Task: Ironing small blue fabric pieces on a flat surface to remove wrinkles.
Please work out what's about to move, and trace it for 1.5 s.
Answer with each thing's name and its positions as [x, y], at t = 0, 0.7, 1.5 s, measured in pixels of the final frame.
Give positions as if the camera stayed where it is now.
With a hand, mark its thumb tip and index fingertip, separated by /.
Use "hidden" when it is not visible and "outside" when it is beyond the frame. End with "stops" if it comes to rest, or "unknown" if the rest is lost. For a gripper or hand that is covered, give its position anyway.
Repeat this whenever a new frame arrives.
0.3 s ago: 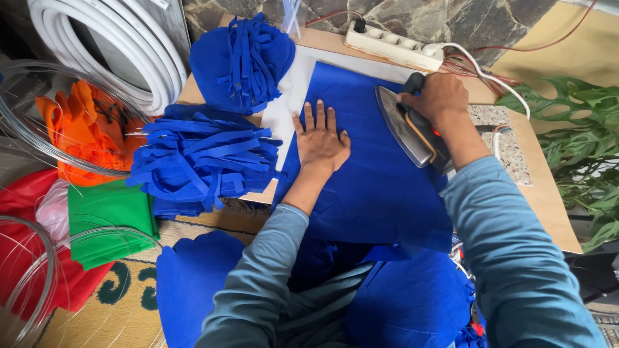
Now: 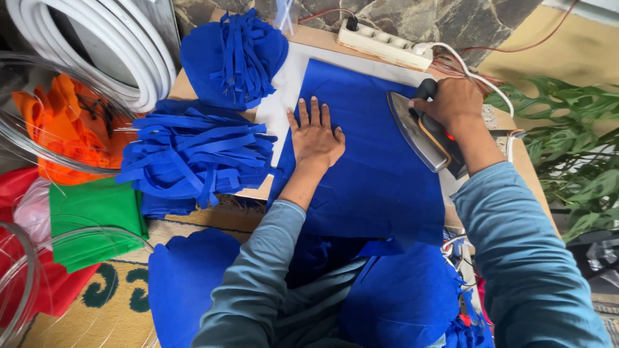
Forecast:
clothes iron with dark handle: [427, 130] [384, 138] [386, 156]
right hand: [415, 104]/[441, 99] [368, 113]/[395, 110] [372, 131]/[393, 120]

